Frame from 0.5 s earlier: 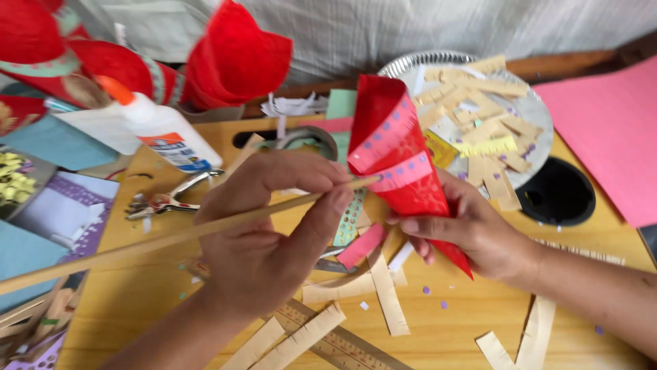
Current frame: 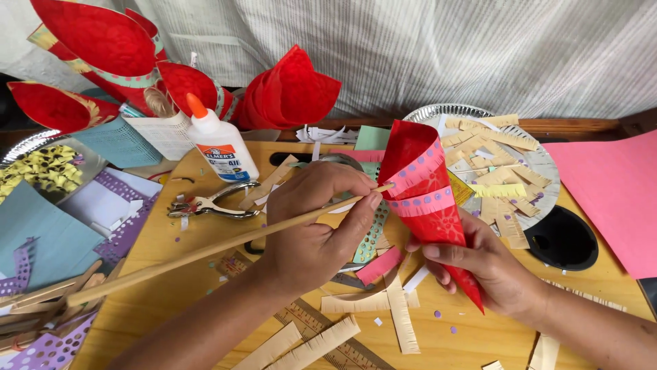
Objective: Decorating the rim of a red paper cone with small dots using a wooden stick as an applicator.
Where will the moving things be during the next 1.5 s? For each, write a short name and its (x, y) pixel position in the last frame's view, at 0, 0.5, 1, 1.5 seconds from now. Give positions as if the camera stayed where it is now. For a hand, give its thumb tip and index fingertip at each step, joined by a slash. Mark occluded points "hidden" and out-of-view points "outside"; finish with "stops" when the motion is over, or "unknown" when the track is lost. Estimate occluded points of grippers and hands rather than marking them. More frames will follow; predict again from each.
long wooden stick: (232, 243) (243, 250) (248, 250) (289, 192)
left hand: (373, 194)/(370, 195) (371, 191)/(368, 194) (371, 193)/(367, 196) (350, 170)/(351, 194)

